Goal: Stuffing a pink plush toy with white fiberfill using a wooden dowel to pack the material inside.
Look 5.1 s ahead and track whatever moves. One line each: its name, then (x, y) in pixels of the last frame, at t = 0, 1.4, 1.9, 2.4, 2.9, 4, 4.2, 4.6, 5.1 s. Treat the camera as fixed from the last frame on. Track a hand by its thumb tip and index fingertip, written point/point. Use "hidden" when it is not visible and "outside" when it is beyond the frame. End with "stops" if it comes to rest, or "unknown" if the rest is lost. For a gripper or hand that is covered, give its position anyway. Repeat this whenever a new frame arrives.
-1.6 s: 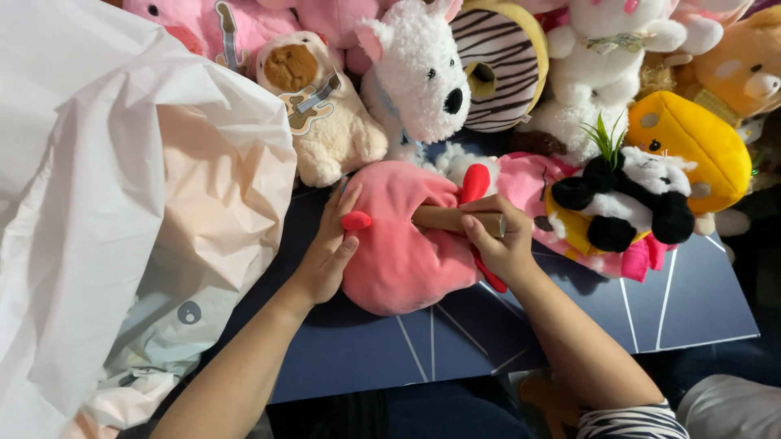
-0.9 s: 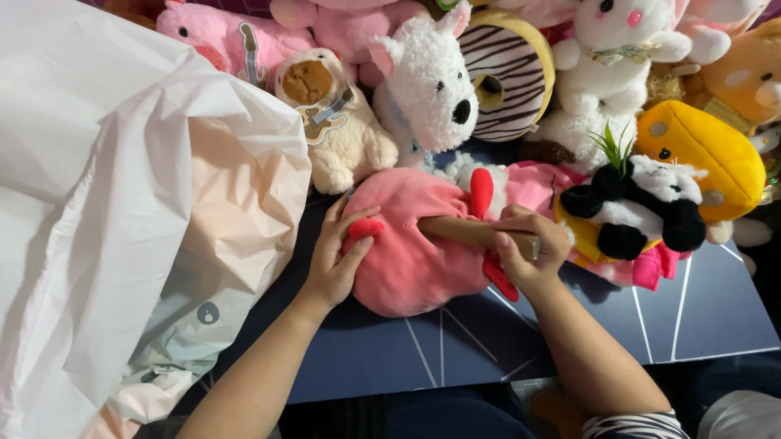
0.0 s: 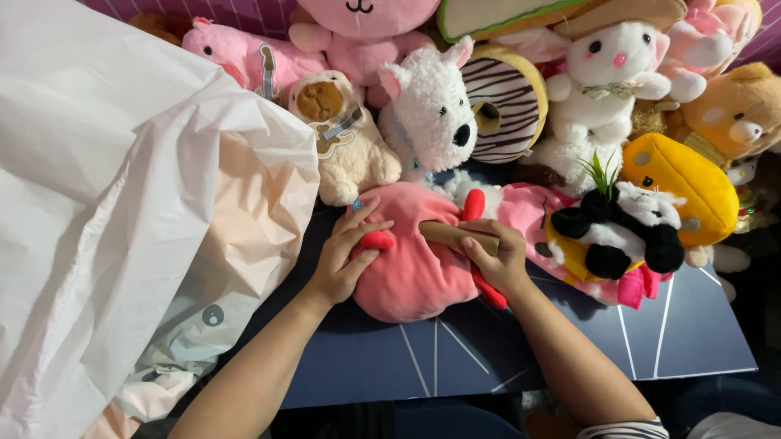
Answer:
round pink plush toy with red limbs: (410, 252) (408, 250) (413, 250) (413, 253) (408, 256) (412, 273) stops
wooden dowel: (458, 238) (462, 229) (488, 223) (478, 236) (466, 247) (520, 184) stops
left hand: (378, 247)/(392, 222) (358, 249)/(373, 221) (359, 245)/(363, 206) (368, 258)/(373, 215) (362, 251)/(376, 222) (350, 255)/(362, 258) stops
right hand: (459, 236)/(457, 222) (477, 221)/(479, 214) (519, 213)/(516, 215) (496, 221)/(499, 221) (477, 235)/(476, 230) (560, 185)/(579, 171) (526, 225)/(537, 215) (480, 272)/(477, 259) (539, 211)/(533, 199)

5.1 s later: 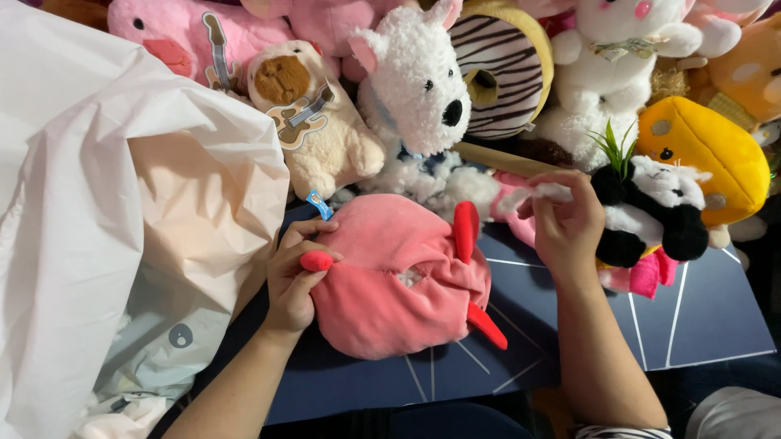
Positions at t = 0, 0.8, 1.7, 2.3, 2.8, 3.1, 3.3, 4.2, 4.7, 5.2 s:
large clump of white fiberfill: (437, 183) (437, 183) (437, 183) (421, 190) (448, 185) stops
small tuft of white fiberfill: hidden hidden hidden hidden (518, 193) (464, 247) (429, 265) (426, 259) (418, 264) (416, 266)
left hand: (323, 264)/(338, 262) (324, 263)/(339, 263) (312, 265)/(324, 273) (311, 263)/(322, 268) (318, 262)/(332, 266) (330, 268)/(345, 259) stops
right hand: (541, 196)/(534, 183) (473, 213)/(484, 210) (458, 194)/(453, 177) (442, 181)/(439, 174) (524, 205)/(523, 190) (483, 248)/(477, 242) (445, 272)/(424, 271) (433, 269)/(436, 254) (435, 292)/(422, 282) (408, 331)/(398, 282)

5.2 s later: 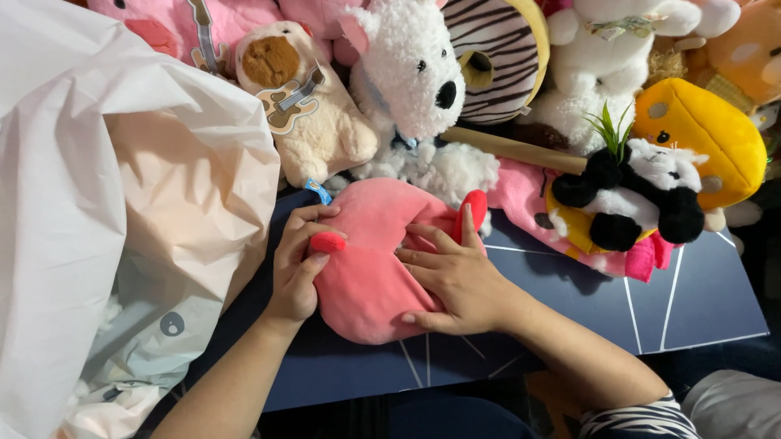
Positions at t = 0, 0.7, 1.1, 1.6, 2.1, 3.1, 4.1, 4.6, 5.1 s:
wooden dowel: (514, 149) (514, 149) (514, 149) (514, 149) (512, 149) (526, 217) (506, 232) (446, 253) (473, 226)
left hand: (326, 250)/(342, 245) (319, 250)/(337, 244) (320, 249)/(338, 242) (325, 251)/(340, 244) (318, 249)/(335, 247) (318, 247)/(337, 242) (327, 247)/(340, 235) (352, 259)/(348, 231) (353, 255)/(349, 225)
right hand: (404, 317)/(394, 269) (498, 219)/(496, 204) (488, 222)/(487, 215) (410, 265)/(408, 275) (543, 169)/(558, 146) (608, 174)/(608, 189) (574, 191)/(574, 207) (453, 242)/(451, 234) (506, 191)/(503, 198)

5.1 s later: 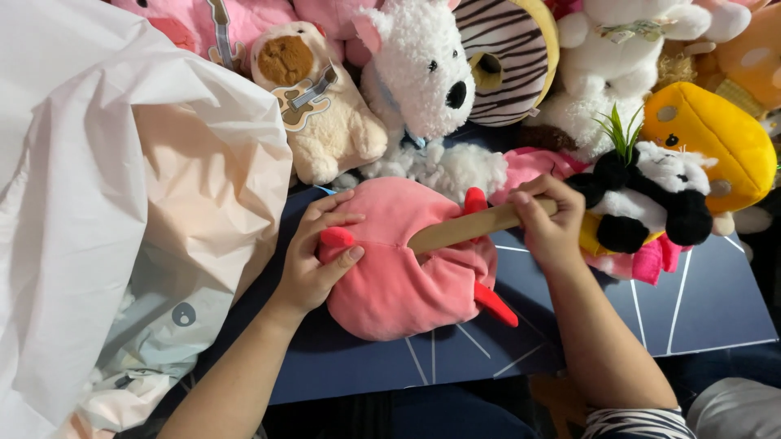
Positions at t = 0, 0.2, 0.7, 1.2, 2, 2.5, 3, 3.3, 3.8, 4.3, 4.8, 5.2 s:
wooden dowel: (481, 223) (457, 236) (459, 260) (458, 252) (424, 283) (488, 236) (484, 227) (449, 245) (464, 240) (441, 238) (487, 225) (454, 241)
left hand: (363, 249)/(360, 220) (363, 249)/(361, 223) (362, 248)/(370, 223) (349, 237)/(363, 223) (378, 257)/(385, 238) (341, 229)/(353, 214) (347, 232)/(357, 206) (349, 235)/(362, 209) (347, 233)/(331, 187) (352, 240)/(355, 199) (349, 234)/(333, 184) (351, 233)/(335, 183)
right hand: (514, 190)/(511, 197) (470, 212)/(465, 216) (471, 254)/(465, 247) (475, 236)/(463, 237) (431, 278)/(429, 276) (529, 219)/(523, 227) (520, 202)/(512, 209) (460, 238)/(453, 232) (476, 250)/(475, 233) (439, 250)/(435, 229) (531, 206)/(519, 207) (461, 231)/(453, 222)

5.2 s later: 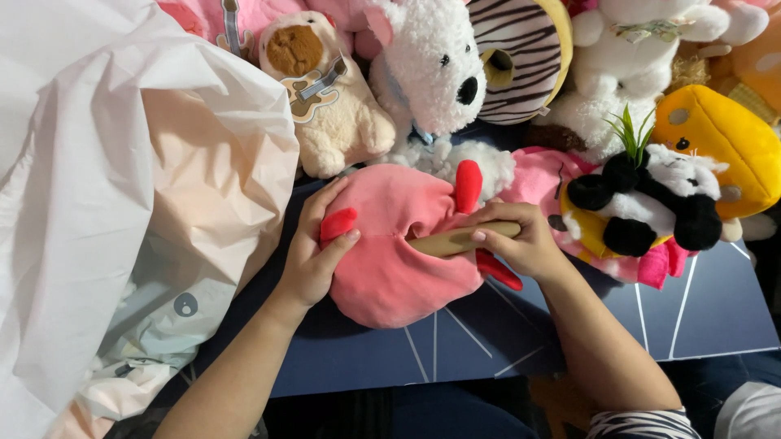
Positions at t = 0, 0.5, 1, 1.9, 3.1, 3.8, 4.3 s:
round pink plush toy with red limbs: (400, 246) (402, 255) (408, 247) (403, 257) (426, 247) (421, 248) (418, 241)
wooden dowel: (461, 239) (440, 275) (468, 220) (446, 257) (492, 208) (506, 210) (477, 216)
left hand: (358, 228)/(343, 177) (373, 236)/(366, 187) (363, 235)/(350, 181) (362, 222)/(353, 183) (389, 265)/(375, 193) (365, 236)/(365, 210) (367, 247)/(361, 182)
right hand: (469, 229)/(461, 219) (427, 279)/(429, 268) (486, 213)/(493, 190) (446, 253)/(452, 241) (533, 174)/(533, 178) (577, 174)/(582, 183) (504, 208)/(512, 208)

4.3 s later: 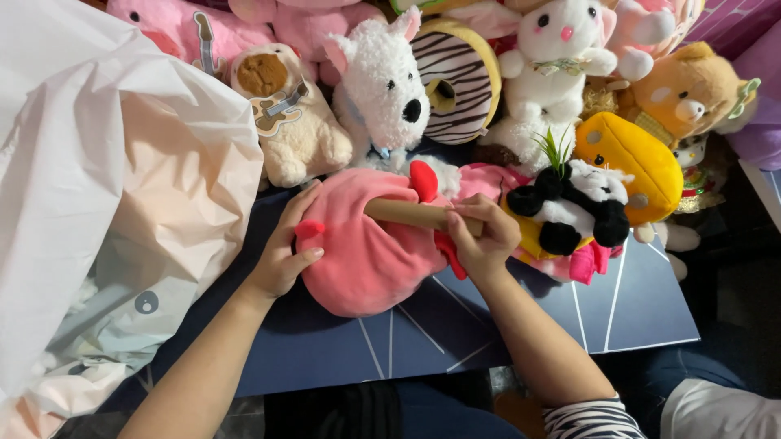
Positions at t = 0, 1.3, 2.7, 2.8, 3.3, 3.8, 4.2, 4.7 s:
round pink plush toy with red limbs: (371, 241) (368, 255) (372, 262) (367, 270) (368, 273) (366, 274) (350, 274) (351, 273)
wooden dowel: (421, 216) (489, 185) (478, 163) stops
large clump of white fiberfill: (409, 166) (409, 166) (409, 166) (409, 166) (409, 166) (405, 176) (380, 171) (400, 173)
left hand: (323, 247)/(319, 188) (308, 258)/(325, 204) (320, 257)/(324, 204) (314, 261)/(325, 211) (314, 259)/(325, 218) (312, 263)/(324, 221) (294, 258)/(309, 219) (296, 255)/(310, 216)
right hand: (444, 209)/(451, 209) (566, 180)/(561, 193) (494, 172)/(498, 169) (464, 182)/(464, 174) (449, 198)/(453, 187) (441, 192)/(442, 186) (383, 180)/(363, 171) (376, 185)/(368, 179)

